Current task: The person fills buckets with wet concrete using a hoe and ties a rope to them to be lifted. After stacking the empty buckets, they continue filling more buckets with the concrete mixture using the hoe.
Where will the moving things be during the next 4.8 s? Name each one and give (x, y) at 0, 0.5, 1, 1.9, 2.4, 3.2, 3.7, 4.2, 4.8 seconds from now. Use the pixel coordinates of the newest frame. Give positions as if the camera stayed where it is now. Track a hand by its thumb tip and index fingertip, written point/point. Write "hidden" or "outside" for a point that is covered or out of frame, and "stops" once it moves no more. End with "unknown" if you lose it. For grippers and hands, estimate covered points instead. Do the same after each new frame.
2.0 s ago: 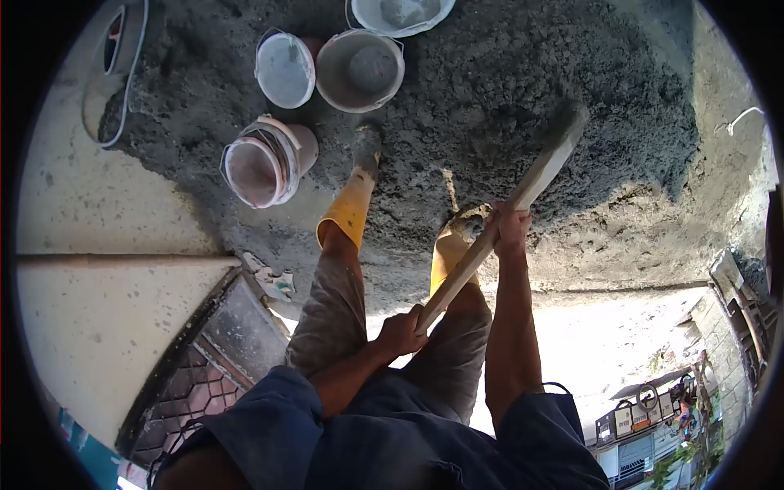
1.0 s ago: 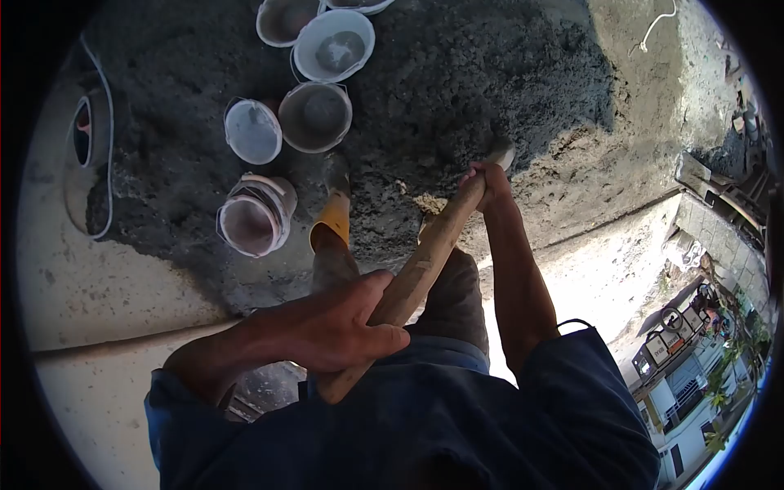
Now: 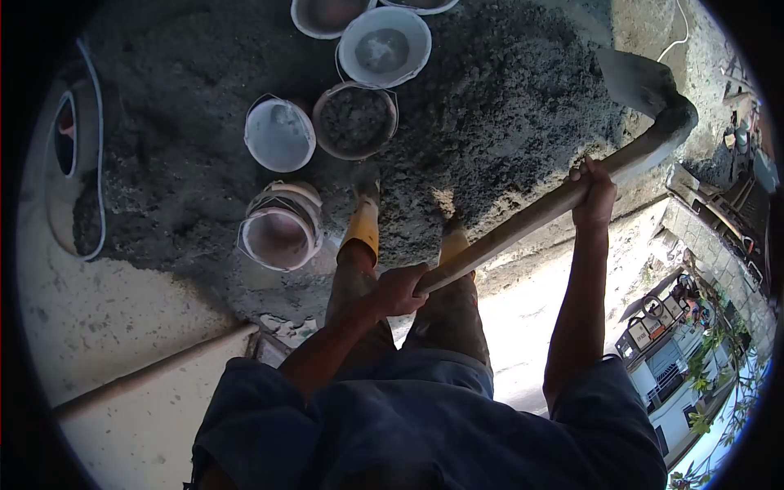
wooden-handled hoe: (570, 196) (491, 213) (370, 129) (527, 193) (413, 104) (512, 191) (570, 169) (447, 38) (494, 172)
left hand: (426, 297)/(427, 271) (440, 356)/(422, 317) (144, 262)/(152, 240) (505, 333)/(486, 300) (95, 253)/(115, 213) (503, 322)/(484, 303) (696, 244)/(594, 234) (220, 169)/(226, 149) (479, 330)/(459, 310)
right hand: (589, 160)/(587, 165) (496, 162)/(497, 164) (354, 113)/(357, 117) (518, 142)/(522, 146) (435, 82)/(434, 83) (504, 154)/(503, 160) (554, 123)/(555, 125) (426, 19)/(425, 20) (481, 137)/(481, 139)

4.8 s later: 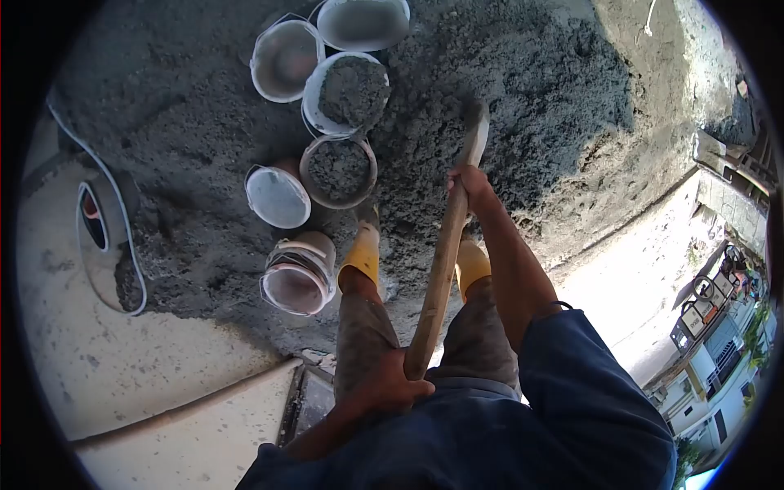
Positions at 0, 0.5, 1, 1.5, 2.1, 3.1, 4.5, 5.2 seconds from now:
wooden-handled hoe: (454, 214) (341, 214) (393, 118) (508, 202) (296, 202) (452, 210) (526, 142) (313, 215)
left hand: (432, 385)/(420, 362) (140, 370)/(165, 274) (247, 249)/(247, 235) (471, 340)/(463, 315) (129, 332)/(140, 296) (418, 360)/(405, 333) (447, 287)/(439, 255) (145, 333)/(161, 296)
right hand: (451, 170)/(451, 172) (455, 130)/(455, 134) (360, 107)/(372, 97) (512, 157)/(509, 160) (390, 146)/(394, 146) (455, 160)/(457, 162) (545, 89)/(546, 91) (413, 159)/(415, 163)

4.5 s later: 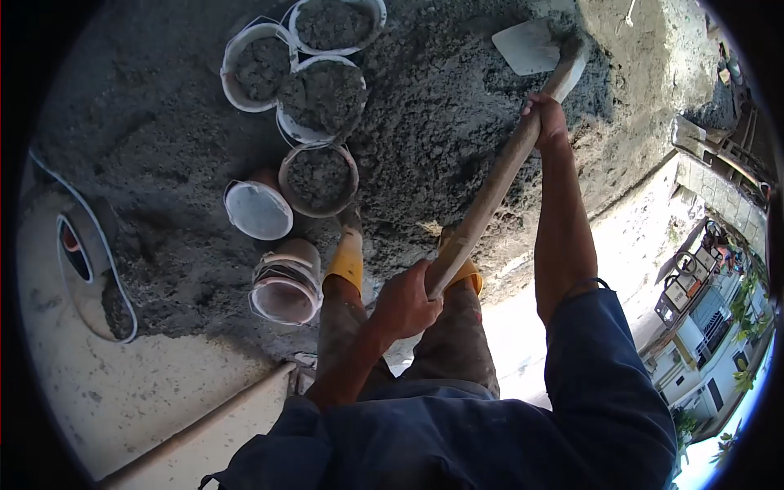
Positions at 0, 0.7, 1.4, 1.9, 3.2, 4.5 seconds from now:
wooden-handled hoe: (514, 153) (312, 257) (512, 207) (515, 261) (409, 248) (401, 261)
left hand: (443, 302)/(432, 270) (163, 396)/(169, 356) (349, 334)/(350, 310) (476, 383)/(455, 346) (358, 390)/(347, 355) (381, 403)/(370, 375)
right hand: (532, 94)/(533, 96) (403, 179)/(405, 184) (517, 190)/(521, 185) (519, 210)/(519, 212) (421, 193)/(423, 197) (404, 217)/(404, 220)

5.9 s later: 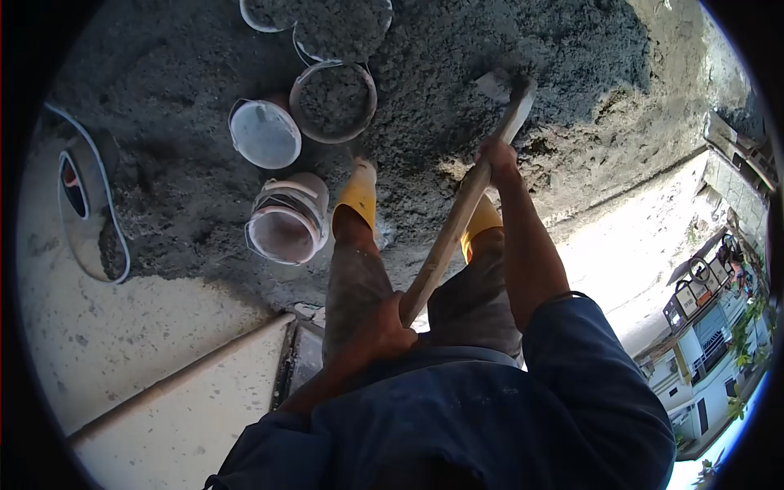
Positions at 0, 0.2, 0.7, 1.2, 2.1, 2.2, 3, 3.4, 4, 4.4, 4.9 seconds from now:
wooden-handled hoe: (475, 186) (487, 210) (293, 209) (558, 112) (327, 261) (274, 261) (509, 173) (512, 128) (457, 223) (275, 274) (359, 216)
left hand: (416, 329)/(411, 299) (427, 360)/(419, 328) (145, 334)/(147, 321) (456, 270)/(454, 232) (213, 410)/(214, 382) (167, 379)/(168, 365) (372, 324)/(371, 302) (482, 274)/(477, 255) (427, 376)/(413, 343) (156, 409)/(157, 386) (235, 313)/(235, 301)
right hand: (486, 138)/(486, 142) (497, 160)/(498, 163) (275, 202)/(280, 201) (576, 46)/(572, 50) (345, 199)/(347, 200) (273, 226)/(277, 225) (500, 152)/(503, 151) (513, 91)/(515, 96) (460, 172)/(459, 178) (317, 214)/(313, 219) (331, 215)/(340, 204)

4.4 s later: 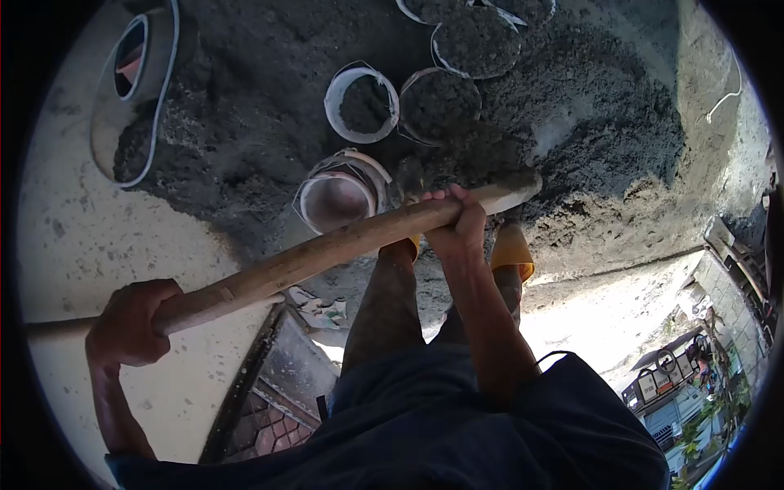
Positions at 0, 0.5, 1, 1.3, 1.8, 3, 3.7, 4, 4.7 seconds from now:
wooden-handled hoe: (392, 225) (446, 209) (649, 222) (599, 239) (553, 262) (608, 203) (612, 197) stops
small red bucket with whitish interior: (361, 105) (361, 105) (361, 105) (361, 105) (361, 105) (361, 105) (365, 105) (367, 101) (429, 132)
left hand: (160, 340)/(174, 309) (268, 265)/(273, 252) (587, 287)/(587, 276) (580, 325)/(575, 306) (537, 406)/(506, 347) (368, 204)/(370, 191) (370, 68)/(360, 66) (366, 120)/(353, 127) (452, 133)/(438, 149)
right hand: (458, 186)/(453, 189) (457, 194)/(466, 189) (668, 198)/(665, 203) (599, 207)/(597, 210) (590, 199)/(587, 199) (609, 259)/(617, 258) (475, 202)/(478, 194) (522, 186)/(522, 183) (419, 189)/(428, 151)

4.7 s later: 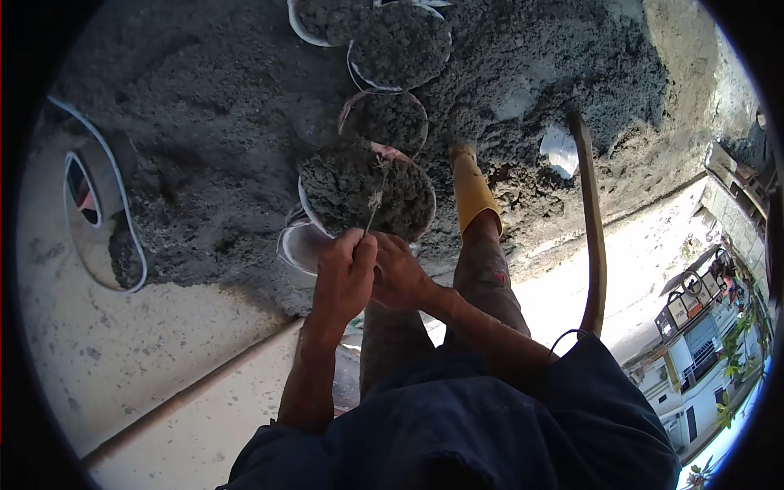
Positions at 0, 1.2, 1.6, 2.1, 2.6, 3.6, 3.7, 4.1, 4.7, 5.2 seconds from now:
wooden-handled hoe: (592, 208) (592, 208) (592, 208) (592, 208) (569, 213) (596, 214) (593, 211) (585, 146) stops
small red bucket with whitish interior: (366, 194) (500, 133) (500, 166) (515, 135) (519, 107) (508, 143) (486, 159) (397, 201) (377, 214) (384, 216)
left hand: (370, 238)/(363, 255) (524, 137)/(510, 146) (438, 177)/(435, 178) (512, 159)/(523, 168) (536, 109)/(536, 126) (543, 188)/(537, 187) (528, 211)/(520, 210) (411, 250)/(403, 253) (366, 275)/(365, 279) (365, 287)/(367, 293)
right hand: (365, 276)/(361, 241) (560, 147)/(554, 167) (544, 229)/(544, 247) (529, 184)/(539, 189) (593, 170)/(611, 157) (587, 183)/(590, 185) (586, 188)/(596, 179) (386, 103)/(388, 91) (351, 93)/(370, 91) (449, 44)/(467, 56)

